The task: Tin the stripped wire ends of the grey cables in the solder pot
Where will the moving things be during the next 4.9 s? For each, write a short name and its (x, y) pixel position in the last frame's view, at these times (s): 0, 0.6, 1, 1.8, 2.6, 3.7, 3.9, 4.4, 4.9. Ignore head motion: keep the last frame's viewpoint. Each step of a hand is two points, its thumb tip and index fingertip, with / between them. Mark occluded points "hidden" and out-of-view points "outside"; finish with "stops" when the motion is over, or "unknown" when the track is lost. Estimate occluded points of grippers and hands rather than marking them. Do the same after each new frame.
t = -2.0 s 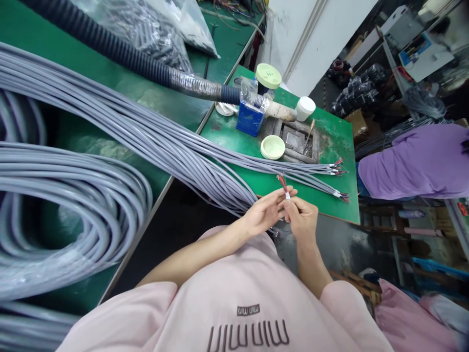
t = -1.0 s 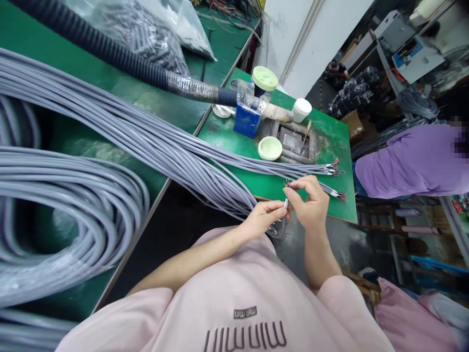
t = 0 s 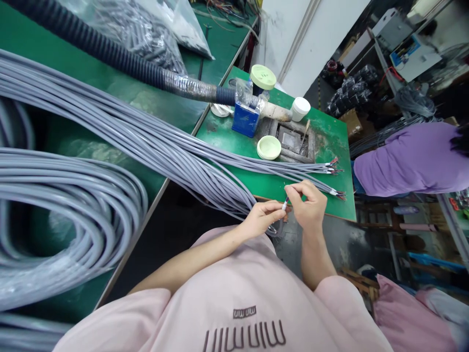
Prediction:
grey cable with stripped wire ends: (284, 206) (283, 207) (283, 208) (277, 201) (265, 204) (306, 195) (300, 177) (287, 171) (298, 160)
left hand: (287, 212)/(289, 218) (283, 212)/(288, 215) (284, 213)/(288, 217) (279, 206)/(284, 205) (264, 189)/(270, 193) (259, 176)/(261, 174) (252, 173)/(254, 170) (253, 177)/(256, 173) (249, 176)/(251, 168)
right hand: (287, 187)/(286, 195) (293, 194)/(288, 184) (285, 190)/(286, 194) (285, 186)/(282, 189) (276, 207)/(267, 200) (303, 154)/(300, 145) (295, 134)/(290, 131) (274, 131)/(273, 134) (296, 120)/(293, 123)

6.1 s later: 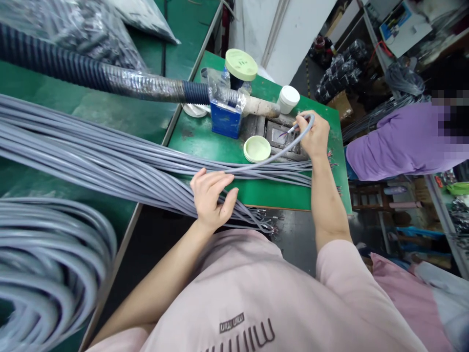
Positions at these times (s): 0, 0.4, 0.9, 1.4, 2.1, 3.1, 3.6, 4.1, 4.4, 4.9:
grey cable with stripped wire ends: (282, 153) (296, 232) (279, 232) (277, 220) (271, 225) (278, 242) (278, 242) (278, 242) (271, 232) (268, 231)
left hand: (235, 190)/(232, 180) (262, 202)/(267, 201) (280, 218)/(267, 234) (276, 214)/(269, 221) (270, 210)/(261, 224) (277, 213)/(269, 220) (275, 213)/(267, 219) (272, 217)/(268, 219) (264, 223)/(264, 219) (261, 223)/(260, 220)
right hand: (301, 121)/(295, 121) (283, 212)/(279, 204) (282, 228)/(282, 222) (274, 227)/(278, 236) (268, 233)/(274, 242) (276, 216)/(274, 226) (275, 214)/(273, 226) (275, 215)/(276, 227) (268, 222)/(271, 233) (265, 223)/(269, 235)

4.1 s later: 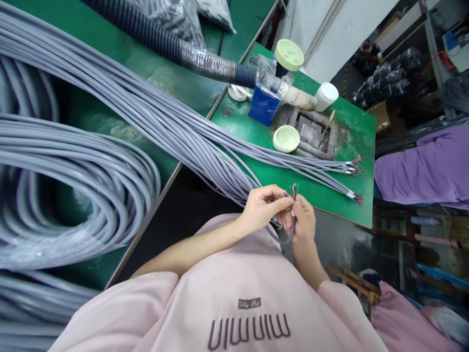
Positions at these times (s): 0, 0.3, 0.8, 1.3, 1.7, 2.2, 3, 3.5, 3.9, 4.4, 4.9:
grey cable with stripped wire ends: (293, 226) (288, 215) (286, 212) (287, 214) (285, 215) (285, 216) (290, 219) stops
left hand: (293, 200)/(287, 202) (284, 204)/(284, 201) (282, 202)/(280, 201) (283, 198)/(280, 198) (279, 193)/(278, 191) (277, 183)/(274, 186) (277, 182)/(275, 184) (276, 182)/(274, 183) (276, 179)/(273, 183) (274, 183)/(271, 187) (272, 188)/(274, 189)
right hand: (294, 201)/(292, 214) (287, 205)/(288, 217) (284, 205)/(286, 217) (285, 202)/(284, 212) (284, 201)/(285, 212) (283, 198)/(286, 212) (288, 194)/(288, 206) (285, 194)/(286, 205) (282, 194)/(284, 206) (285, 191)/(284, 202) (288, 190)/(287, 201)

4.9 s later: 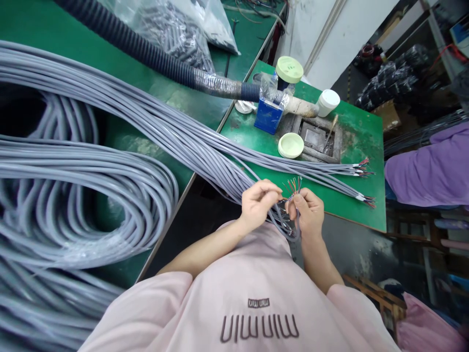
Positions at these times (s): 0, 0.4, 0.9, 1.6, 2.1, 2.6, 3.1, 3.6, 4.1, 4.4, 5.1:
left hand: (278, 193)/(281, 194) (286, 190)/(287, 187) (289, 194)/(287, 191) (288, 192)/(284, 188) (287, 189)/(283, 190) (288, 188)/(282, 192) (286, 191)/(283, 193) (287, 189)/(286, 191) (288, 189)/(287, 193) (290, 190)/(289, 196) (295, 190)/(292, 199)
right hand: (294, 195)/(294, 205) (290, 196)/(291, 207) (287, 197)/(288, 209) (285, 197)/(288, 209) (284, 197)/(287, 208) (283, 197)/(285, 208) (284, 199)/(287, 210) (287, 197)/(289, 210) (282, 199)/(290, 199) (291, 194)/(295, 197) (298, 198)/(298, 198)

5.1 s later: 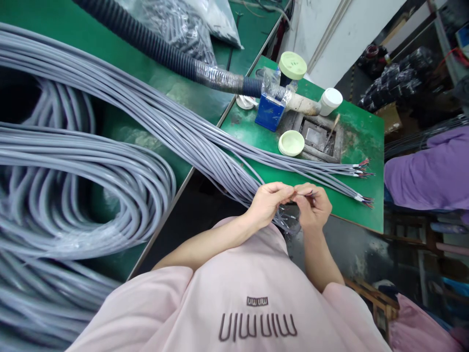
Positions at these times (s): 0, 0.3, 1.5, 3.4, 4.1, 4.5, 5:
grey cable with stripped wire ends: (299, 219) (301, 216) (316, 191) (323, 180) (313, 212) (310, 215) (301, 218)
left hand: (295, 188)/(291, 196) (294, 188)/(293, 187) (276, 179)/(279, 176) (275, 179)/(277, 176) (279, 176)/(281, 171) (279, 178)/(279, 171) (282, 183)/(280, 182)
right hand: (297, 196)/(297, 195) (299, 185)/(303, 188) (292, 142)/(294, 141) (321, 131)/(325, 128) (290, 179)/(295, 157) (288, 182)/(293, 161) (283, 185)/(289, 163)

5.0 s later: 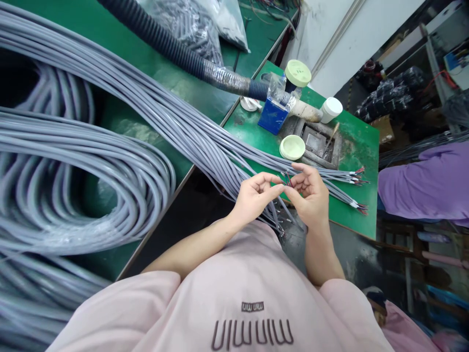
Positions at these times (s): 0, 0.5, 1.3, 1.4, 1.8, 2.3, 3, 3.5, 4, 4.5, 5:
grey cable with stripped wire ends: (301, 221) (293, 204) (293, 195) (293, 195) (288, 196) (285, 194) stops
left hand: (284, 186)/(281, 185) (282, 183)/(279, 185) (275, 184)/(280, 179) (276, 182)/(280, 179) (281, 181)/(281, 178) stops
right hand: (284, 187)/(291, 167) (281, 190)/(285, 168) (285, 197)/(295, 172) (285, 197)/(294, 173) (282, 198)/(288, 173) (279, 196)/(283, 173) (278, 194)/(282, 171) (277, 194)/(282, 171) (279, 194)/(285, 172) (280, 193)/(288, 172) (280, 193)/(289, 172)

